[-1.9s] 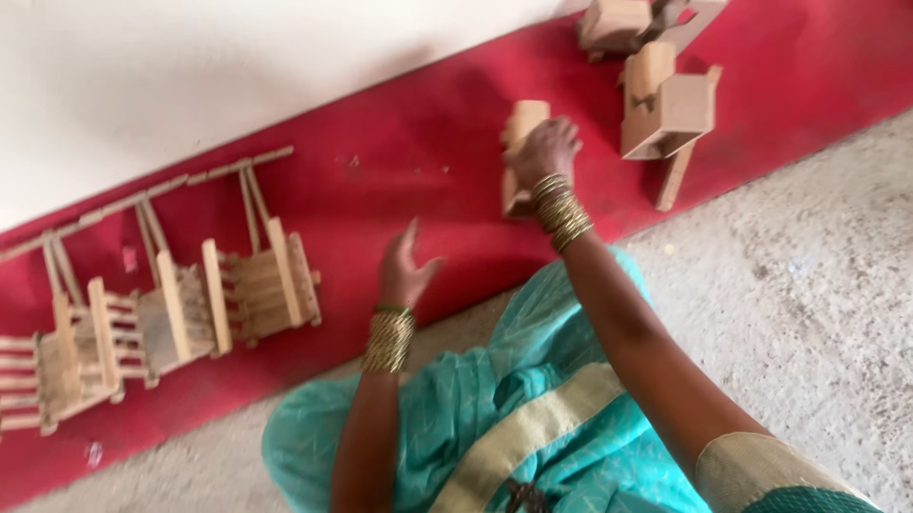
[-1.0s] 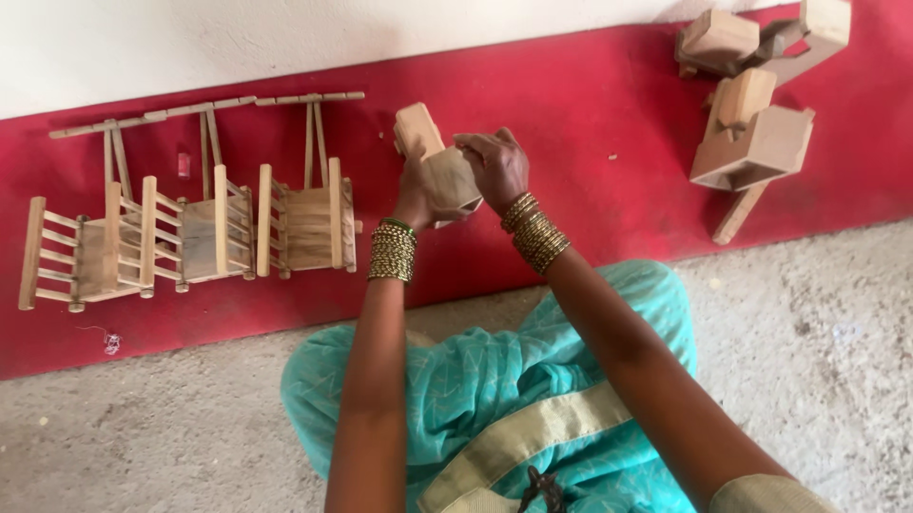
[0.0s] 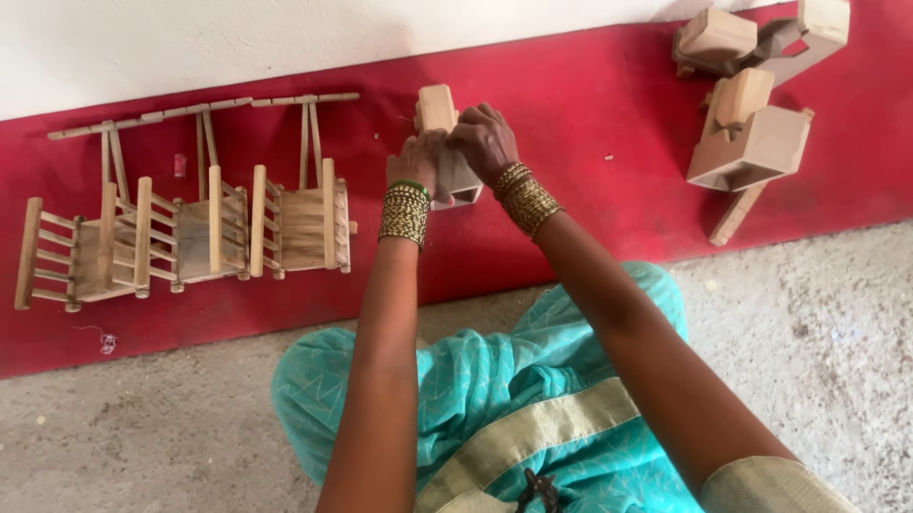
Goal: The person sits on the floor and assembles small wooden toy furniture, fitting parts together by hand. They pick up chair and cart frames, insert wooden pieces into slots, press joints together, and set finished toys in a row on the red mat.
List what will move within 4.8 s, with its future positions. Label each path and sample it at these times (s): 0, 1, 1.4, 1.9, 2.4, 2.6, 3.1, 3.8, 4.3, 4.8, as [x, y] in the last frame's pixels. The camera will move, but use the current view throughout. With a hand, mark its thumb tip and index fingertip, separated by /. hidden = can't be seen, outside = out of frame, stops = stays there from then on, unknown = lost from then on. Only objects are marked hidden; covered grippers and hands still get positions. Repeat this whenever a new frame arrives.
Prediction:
wooden toy truck body: [448, 147] [442, 143] [448, 147] [431, 155] stops
left hand: [454, 206]/[443, 130] [460, 194]/[456, 118] [483, 192]/[425, 130] [439, 188]/[393, 155] [451, 204]/[413, 152] [459, 195]/[414, 150] [453, 200]/[404, 156] [454, 213]/[408, 152] [462, 207]/[397, 141] [470, 195]/[389, 146]
right hand: [443, 132]/[444, 133] [465, 130]/[464, 131] [498, 141]/[494, 132] [431, 216]/[428, 185] [452, 190]/[451, 153] [447, 189]/[445, 154] [434, 218]/[439, 179] [463, 181]/[465, 157] [480, 156]/[476, 152] [470, 155]/[467, 147]

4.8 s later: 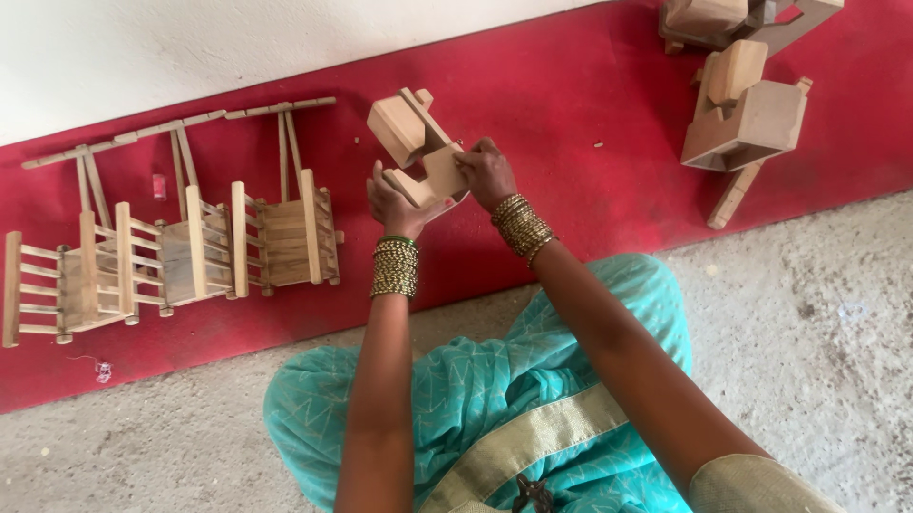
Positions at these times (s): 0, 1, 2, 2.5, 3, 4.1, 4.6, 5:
wooden toy truck body: [419, 151] [439, 157] [460, 170] [464, 169] [464, 168] [460, 174] [468, 193] [468, 191]
left hand: [458, 196]/[371, 151] [427, 181]/[387, 151] [434, 182]/[417, 140] [445, 179]/[424, 136] [444, 179]/[420, 139] [445, 186]/[454, 147] [479, 237]/[489, 219] [489, 236]/[491, 220]
right hand: [456, 154]/[452, 146] [487, 145]/[487, 143] [485, 133]/[482, 127] [497, 116]/[495, 118] [476, 127]/[472, 130] [507, 124]/[501, 131] [481, 157]/[479, 164] [490, 162]/[494, 160]

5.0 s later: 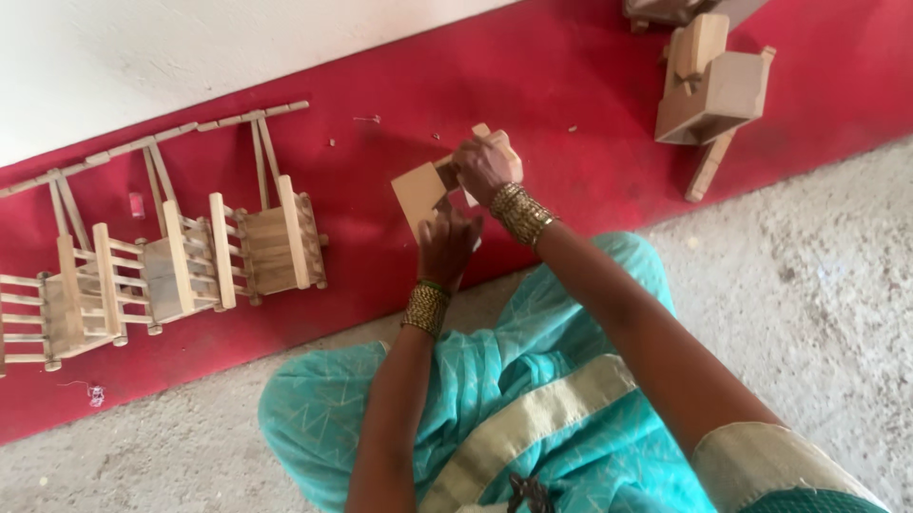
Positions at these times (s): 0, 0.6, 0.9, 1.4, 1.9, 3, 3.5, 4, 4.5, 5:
wooden toy truck body: [449, 182] [450, 182] [449, 173] [431, 148] [429, 154] [429, 113] [430, 111] [443, 106] [443, 138] [381, 126]
left hand: [474, 226]/[475, 210] [474, 233]/[475, 207] [472, 216]/[458, 188] [393, 142]/[393, 164] [378, 169]/[356, 154] [387, 99]/[407, 141] [391, 107]/[410, 152] [433, 133]/[446, 156] [422, 151]/[406, 188] [433, 133]/[411, 159]
right hand: [470, 153]/[474, 151] [437, 141]/[435, 149] [492, 104]/[481, 104] [489, 112]/[485, 106] [452, 126]/[450, 120] [447, 153]/[445, 159] [443, 124]/[446, 121] [428, 85]/[428, 86] [477, 44]/[479, 51] [537, 59]/[535, 63]

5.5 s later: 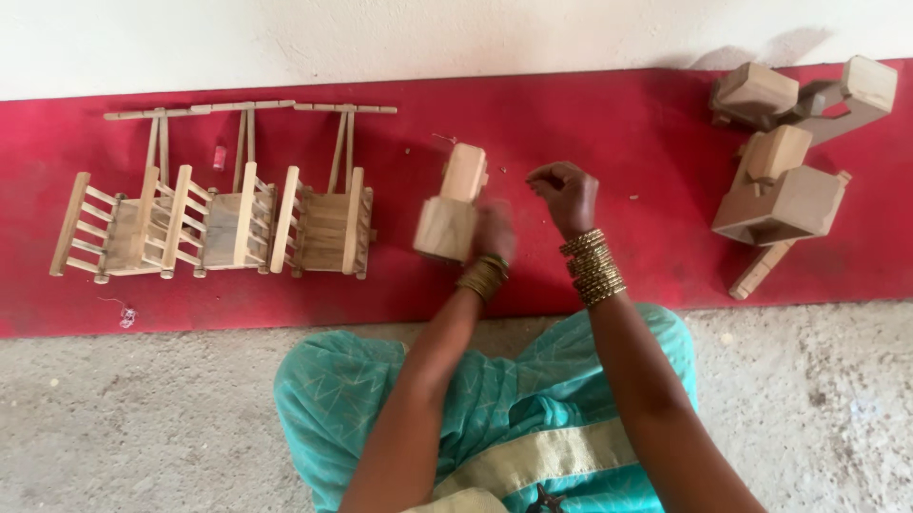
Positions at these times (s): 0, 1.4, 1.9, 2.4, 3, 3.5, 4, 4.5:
wooden toy truck body: [452, 207] [226, 132] [249, 142] [234, 131] stops
wooden toy truck body: [778, 188] [778, 188] [778, 188] [764, 190] [512, 191] [497, 184] stops
left hand: [507, 224]/[505, 202] [279, 104]/[189, 79] [292, 119]/[223, 92] [460, 162]/[440, 150] [527, 239]/[501, 187] [488, 182]/[504, 183] [533, 226]/[490, 180] [519, 230]/[490, 180]
right hand: [536, 176]/[535, 174] [625, 162]/[626, 158] [831, 180]/[822, 177] [754, 166]/[778, 182] [540, 163]/[529, 168] [512, 233]/[513, 192] [518, 217]/[516, 209] [514, 201]/[512, 207]

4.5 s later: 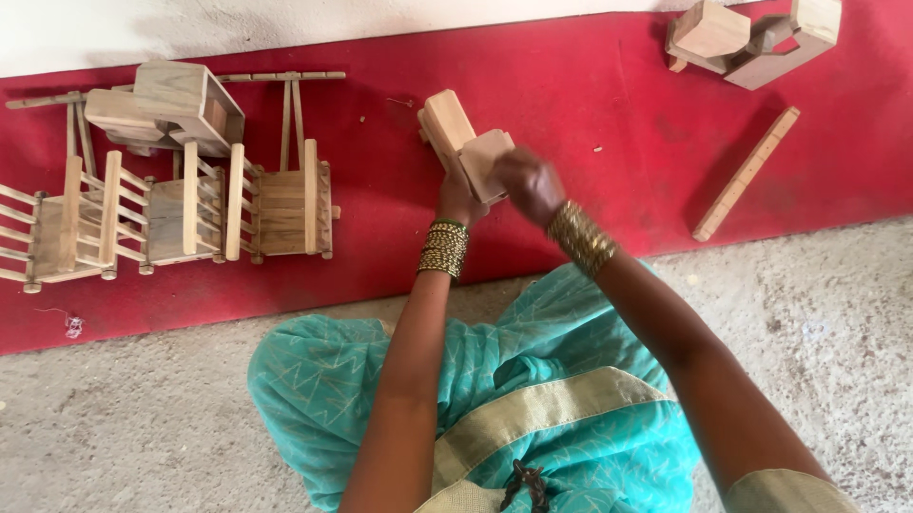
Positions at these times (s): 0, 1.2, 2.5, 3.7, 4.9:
wooden toy truck body: [466, 147] [466, 140] [465, 140] [476, 121] [494, 148]
left hand: [492, 194]/[458, 144] [515, 169]/[485, 119] [472, 199]/[447, 154] [457, 129]/[415, 128] [489, 128]/[440, 102]
right hand: [486, 163]/[485, 170] [522, 159]/[519, 153] [491, 136]/[487, 139] [559, 119]/[558, 113] [531, 185]/[513, 177]

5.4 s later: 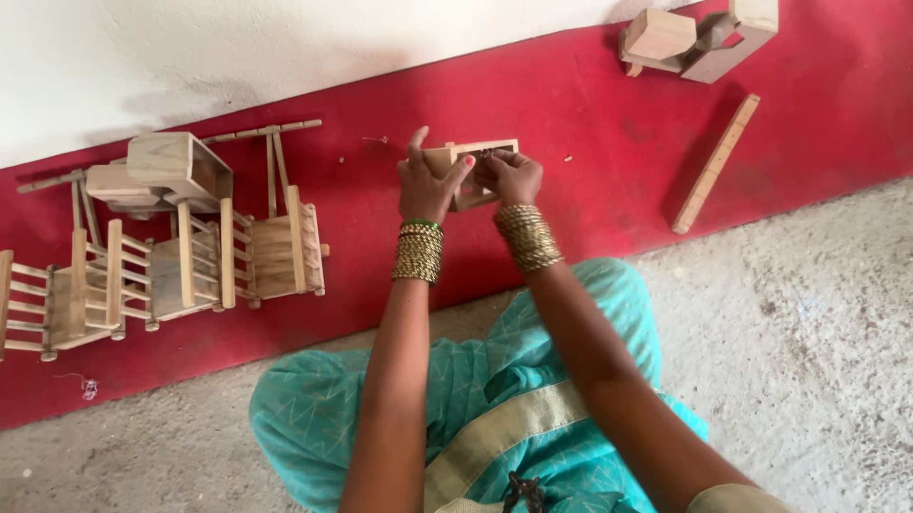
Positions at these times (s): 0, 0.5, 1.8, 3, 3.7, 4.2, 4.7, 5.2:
wooden toy truck body: [471, 171] [437, 166] [359, 197] [445, 209] [446, 210] [443, 212] [432, 219] [420, 188]
left hand: [469, 158]/[421, 132] [409, 145]/[387, 125] [336, 200]/[336, 159] [427, 249]/[459, 237] [431, 253]/[462, 234] [442, 245]/[460, 233] [423, 253]/[401, 244] [391, 171]/[394, 182]
right hand: [495, 152]/[490, 152] [513, 145]/[509, 144] [412, 144]/[410, 142] [484, 157]/[481, 153] [475, 167]/[472, 164] [432, 161]/[432, 163] [440, 167]/[442, 172] [526, 140]/[520, 143]

